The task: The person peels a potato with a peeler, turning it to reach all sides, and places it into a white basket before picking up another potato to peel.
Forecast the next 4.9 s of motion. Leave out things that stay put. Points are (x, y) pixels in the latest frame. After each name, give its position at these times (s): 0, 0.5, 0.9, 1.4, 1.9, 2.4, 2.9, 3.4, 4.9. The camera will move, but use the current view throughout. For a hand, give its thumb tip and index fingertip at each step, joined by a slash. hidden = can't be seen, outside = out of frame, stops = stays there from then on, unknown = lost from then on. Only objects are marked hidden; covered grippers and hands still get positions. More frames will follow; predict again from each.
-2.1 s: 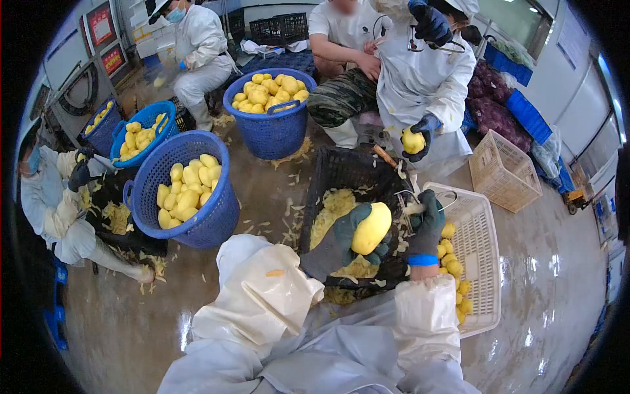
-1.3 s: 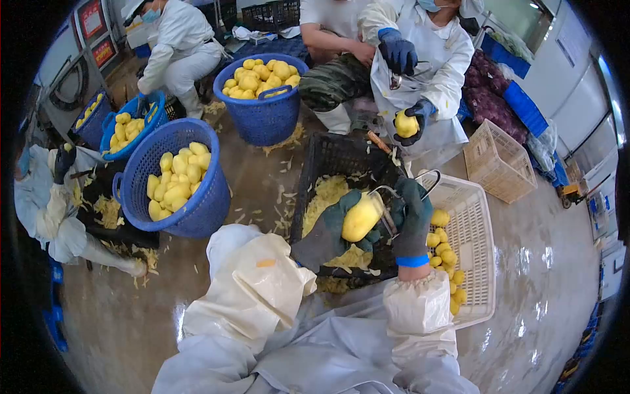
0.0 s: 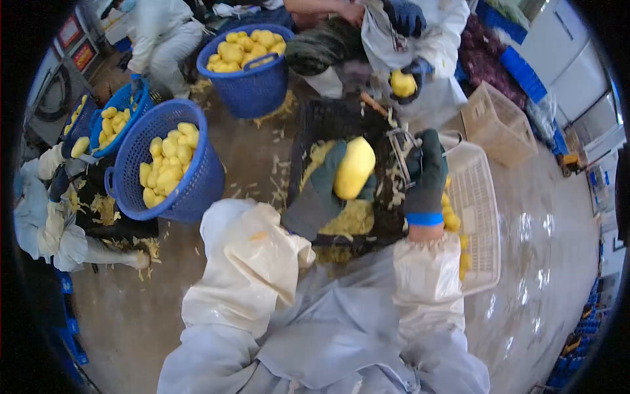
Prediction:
oblong peeled potato: (354, 168) (359, 176) (358, 179) (354, 171) (365, 183) (359, 167) (371, 174) (373, 174) (365, 171)
metal Y-shaped peeler: (412, 150) (405, 154) (383, 169) (412, 152) (400, 164) (402, 168) (381, 152) (391, 165) (408, 154)
left hand: (337, 142)/(362, 154) (344, 148)/(368, 162) (347, 156)/(369, 167) (342, 148)/(366, 166) (358, 161)/(367, 167) (362, 157)/(358, 148) (376, 189)/(364, 156) (379, 195)/(377, 169) (353, 154)/(378, 175)
right hand: (429, 138)/(422, 142) (422, 138)/(415, 146) (399, 148)/(396, 152) (428, 140)/(422, 146) (413, 141)/(405, 146) (417, 147)/(408, 151) (392, 144)/(387, 142) (408, 149)/(397, 152) (422, 141)/(413, 146)

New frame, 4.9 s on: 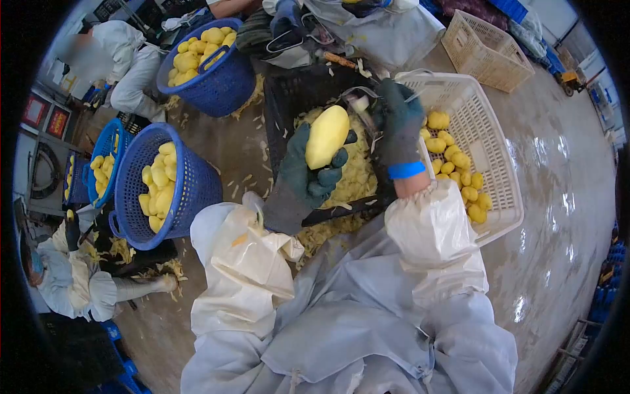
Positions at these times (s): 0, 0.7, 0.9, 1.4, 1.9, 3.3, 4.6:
oblong peeled potato: (327, 137) (341, 143) (333, 142) (328, 140) (334, 143) (327, 142) (331, 146)
metal Y-shaped peeler: (373, 102) (387, 100) (362, 108) (378, 105) (365, 110) (355, 104) (374, 108)
left hand: (306, 123)/(344, 136) (329, 129)/(350, 132) (308, 127)/(341, 131) (306, 123)/(339, 128) (322, 132)/(341, 131) (307, 134)/(339, 139) (318, 139)/(346, 135)
right hand: (385, 83)/(378, 92) (400, 80)/(392, 84) (374, 90)/(368, 98) (387, 82)/(380, 89) (375, 90)/(368, 96) (364, 96)/(359, 107) (386, 89)/(382, 97)

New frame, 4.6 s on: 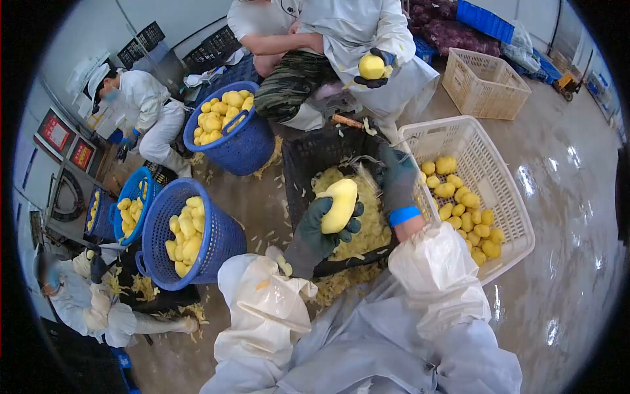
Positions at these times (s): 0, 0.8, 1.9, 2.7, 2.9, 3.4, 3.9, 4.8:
oblong peeled potato: (338, 205) (341, 199) (335, 199) (332, 198) (337, 203) (332, 203) (336, 204) (320, 191)
metal Y-shaped peeler: (374, 167) (380, 160) (373, 162) (378, 162) (381, 161) (378, 164) (368, 166) (350, 195)
left hand: (325, 200)/(350, 194) (346, 216)/(344, 186) (350, 211)/(324, 180) (344, 208)/(325, 180) (326, 194)/(344, 190) (314, 185)/(346, 189) (323, 194)/(341, 197) (329, 200)/(317, 174)
right hand: (382, 149)/(380, 157) (390, 142)/(385, 146) (382, 142)/(374, 149) (388, 144)/(381, 153) (393, 143)/(385, 148) (382, 147)/(378, 150) (373, 151)/(370, 156) (338, 176)/(343, 188)

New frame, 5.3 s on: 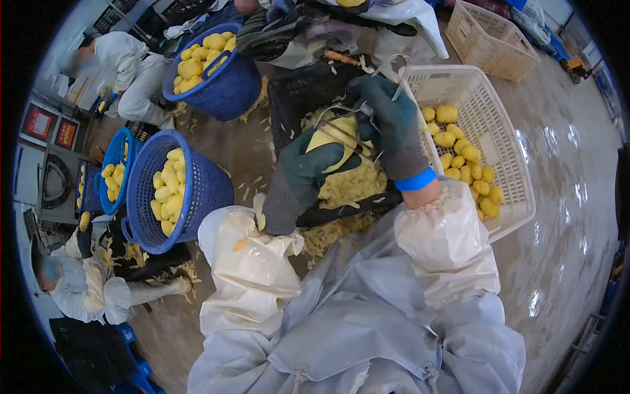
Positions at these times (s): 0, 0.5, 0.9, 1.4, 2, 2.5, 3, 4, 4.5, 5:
oblong peeled potato: (333, 143) (332, 144) (181, 135) hidden hidden hidden hidden hidden hidden hidden
metal Y-shaped peeler: (357, 115) (373, 102) (378, 106) hidden hidden hidden hidden (355, 111) (350, 107) (372, 92)
large round yellow potato: hidden hidden hidden hidden hidden hidden (457, 177) (279, 119) (328, 140) (329, 146)
left hand: (332, 147)/(340, 126) (324, 145)/(342, 131) (201, 137)/(203, 121) (354, 175)/(352, 166) (348, 173)/(339, 160) (361, 173)/(353, 157) (358, 165)/(346, 141) (242, 110)/(281, 99) (297, 118)/(329, 112) (302, 126)/(331, 126)
right hand: (379, 79)/(369, 83) (383, 88)/(376, 82) (384, 87)/(373, 87) (509, 81)/(507, 73) (466, 187)/(472, 180) (451, 209)/(460, 190) (460, 173)/(462, 174) (380, 52)/(348, 83) (351, 96)/(353, 77) (376, 71)/(375, 72)

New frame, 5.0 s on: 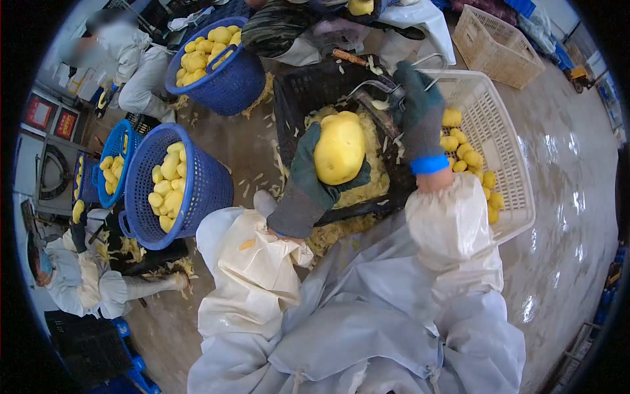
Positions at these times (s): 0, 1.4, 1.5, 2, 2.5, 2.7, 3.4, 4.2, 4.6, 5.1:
metal Y-shaped peeler: (386, 96) (377, 103) (372, 107) (365, 115) (372, 111) (383, 100) (381, 105) (385, 99) (368, 113) (369, 118)
left hand: (314, 127)/(342, 128) (366, 175)/(335, 130) (364, 178)/(333, 134) (358, 177)/(324, 131) (361, 173)/(338, 134) (350, 167)/(343, 134) (303, 128)/(351, 135) (308, 129)/(347, 132) stops
right hand: (392, 75)/(390, 76) (388, 80)/(384, 87) (391, 79)/(387, 82) (381, 84)/(379, 92) (385, 86)/(380, 93) (400, 78)/(390, 85) (392, 80)/(383, 92) (399, 78)/(388, 86) (384, 84)/(376, 90) (387, 88)/(379, 91)

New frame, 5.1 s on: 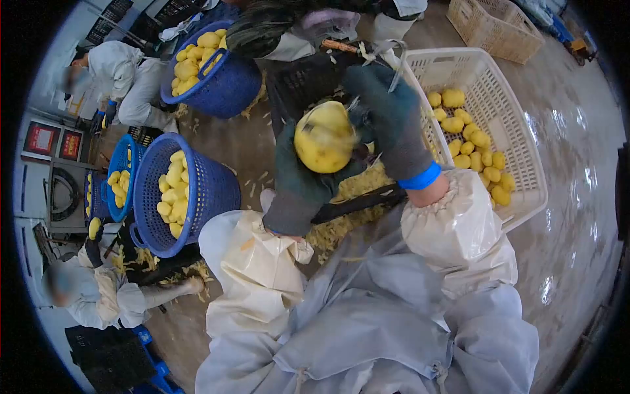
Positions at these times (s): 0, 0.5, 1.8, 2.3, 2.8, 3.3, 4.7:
metal Y-shaped peeler: (354, 108) (383, 90) (351, 115) (384, 88) (374, 93) (360, 105) (389, 87)
left hand: (289, 125)/(336, 120) (292, 130)/(344, 130) (290, 132)/(333, 118) (294, 126)/(331, 118) (293, 129)/(334, 119) (299, 134)/(340, 121) (296, 129)/(336, 119)
right hand: (369, 74)/(362, 78) (382, 65)/(375, 70) (360, 83)/(356, 86) (382, 65)/(375, 66) (384, 65)/(377, 67) (382, 63)/(374, 71) (392, 60)/(383, 67)

